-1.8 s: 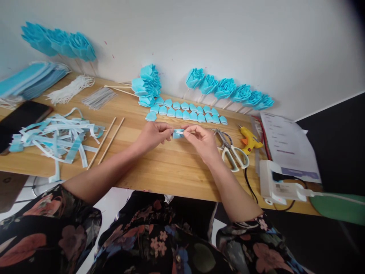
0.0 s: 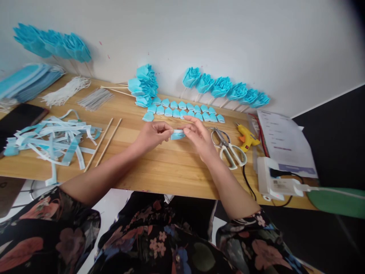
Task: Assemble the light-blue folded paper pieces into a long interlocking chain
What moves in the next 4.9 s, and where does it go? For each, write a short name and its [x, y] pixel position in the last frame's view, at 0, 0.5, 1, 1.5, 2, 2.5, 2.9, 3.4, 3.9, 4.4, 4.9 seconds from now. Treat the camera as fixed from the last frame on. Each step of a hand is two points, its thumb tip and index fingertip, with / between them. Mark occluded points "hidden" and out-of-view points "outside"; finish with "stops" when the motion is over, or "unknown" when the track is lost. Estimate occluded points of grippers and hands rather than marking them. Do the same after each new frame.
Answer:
light-blue folded petal piece: [178, 135] [177, 138] [178, 135] [176, 140] [178, 138] [176, 143] [177, 141] [178, 139] [178, 139] [178, 140] [178, 142]
left hand: [174, 131]/[171, 137] [176, 135]/[172, 139] [173, 132]/[171, 137] [176, 138]/[173, 140] [175, 134]/[172, 136] [175, 139]/[172, 141] [173, 139]/[172, 141] [173, 136]/[171, 138] [174, 137]/[171, 139] [173, 137]/[171, 138] [178, 140]/[174, 142]
right hand: [183, 129]/[183, 118] [179, 135]/[179, 122] [184, 132]/[181, 120] [178, 139]/[174, 128] [183, 136]/[179, 125] [177, 140]/[173, 130] [179, 139]/[175, 127] [182, 136]/[178, 126] [183, 136]/[177, 127] [183, 137]/[178, 126] [179, 139]/[175, 128]

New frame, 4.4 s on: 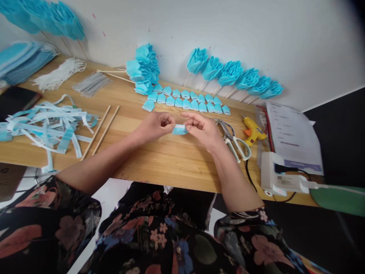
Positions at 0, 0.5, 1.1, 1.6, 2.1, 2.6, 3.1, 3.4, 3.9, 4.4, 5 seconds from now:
left hand: [174, 127]/[172, 129] [179, 130]/[175, 132] [177, 130]/[175, 133] [176, 130]/[173, 131] [178, 127]/[175, 129] [177, 127]/[175, 130] [179, 131]/[176, 133] [174, 128]/[171, 130] [177, 131]/[173, 133] [173, 127]/[169, 129] [168, 117]/[171, 119]

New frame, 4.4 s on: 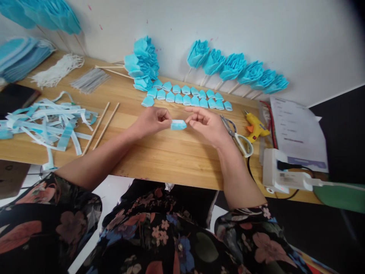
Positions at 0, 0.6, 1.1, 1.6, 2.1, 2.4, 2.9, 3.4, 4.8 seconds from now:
light-blue folded petal piece: [148, 101] [148, 101] [148, 101] [150, 102] [176, 106] [187, 117] [184, 121] [182, 119] [178, 112]
left hand: [173, 123]/[169, 126] [167, 114]/[170, 115] [166, 118]/[171, 118] [147, 99]/[144, 104] [170, 109]/[166, 113] [187, 118]/[178, 122] [186, 128]/[179, 128] [180, 120]/[173, 124] [179, 117]/[173, 121]
right hand: [187, 122]/[183, 111] [188, 125]/[183, 113] [189, 119]/[186, 109] [188, 118]/[183, 109] [193, 111]/[189, 102] [199, 105]/[188, 102] [187, 115]/[184, 106] [183, 122]/[180, 108] [189, 113]/[185, 105]

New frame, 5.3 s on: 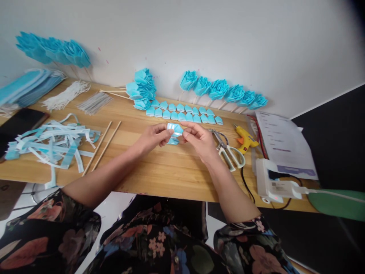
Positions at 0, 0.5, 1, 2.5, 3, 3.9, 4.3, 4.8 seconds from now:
left hand: [175, 132]/[168, 139] [169, 125]/[163, 121] [174, 137]/[175, 135] [175, 132]/[169, 136] [175, 133]/[168, 136] [174, 130]/[167, 136] [172, 130]/[168, 132] [175, 138]/[174, 136]

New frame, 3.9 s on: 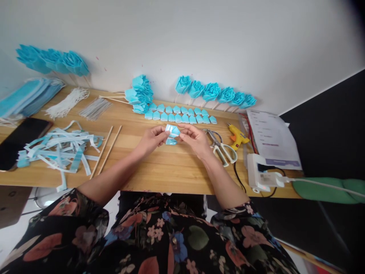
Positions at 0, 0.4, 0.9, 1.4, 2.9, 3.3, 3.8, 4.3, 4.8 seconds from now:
wooden skewer: [102, 151] [102, 151] [102, 151] [102, 151] [102, 151] [102, 151] [107, 142] [141, 135] [140, 137]
wooden skewer: [110, 150] [110, 150] [110, 150] [110, 150] [110, 150] [110, 150] [112, 142] [145, 134] [142, 139]
left hand: [172, 133]/[166, 138] [170, 133]/[167, 134] [173, 139]/[173, 137] [172, 139]/[173, 139] [121, 120]/[123, 121] [88, 134]/[88, 135] [109, 154]/[107, 155] [147, 143]/[147, 139] [173, 127]/[170, 128]

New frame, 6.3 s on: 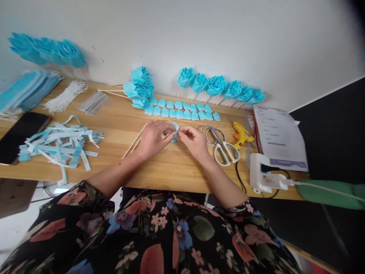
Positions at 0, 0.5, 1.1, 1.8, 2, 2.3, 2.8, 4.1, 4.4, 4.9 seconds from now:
light-blue folded petal piece: [176, 129] [176, 129] [177, 133] [181, 126] [178, 128] [174, 133] stops
left hand: [175, 132]/[174, 132] [172, 133]/[173, 133] [172, 134]/[176, 132] [140, 124]/[142, 127] [90, 125]/[90, 133] [113, 128]/[110, 115] [172, 128]/[170, 132] [173, 133]/[173, 133] [171, 134]/[175, 134] [163, 126]/[165, 129]
right hand: [178, 133]/[178, 134] [178, 133]/[175, 135] [179, 134]/[177, 135] [185, 126]/[186, 129] [183, 128]/[183, 129] [179, 132]/[177, 128] [179, 131]/[177, 130] [177, 135]/[174, 136] [177, 135]/[174, 137] [179, 133]/[178, 134]

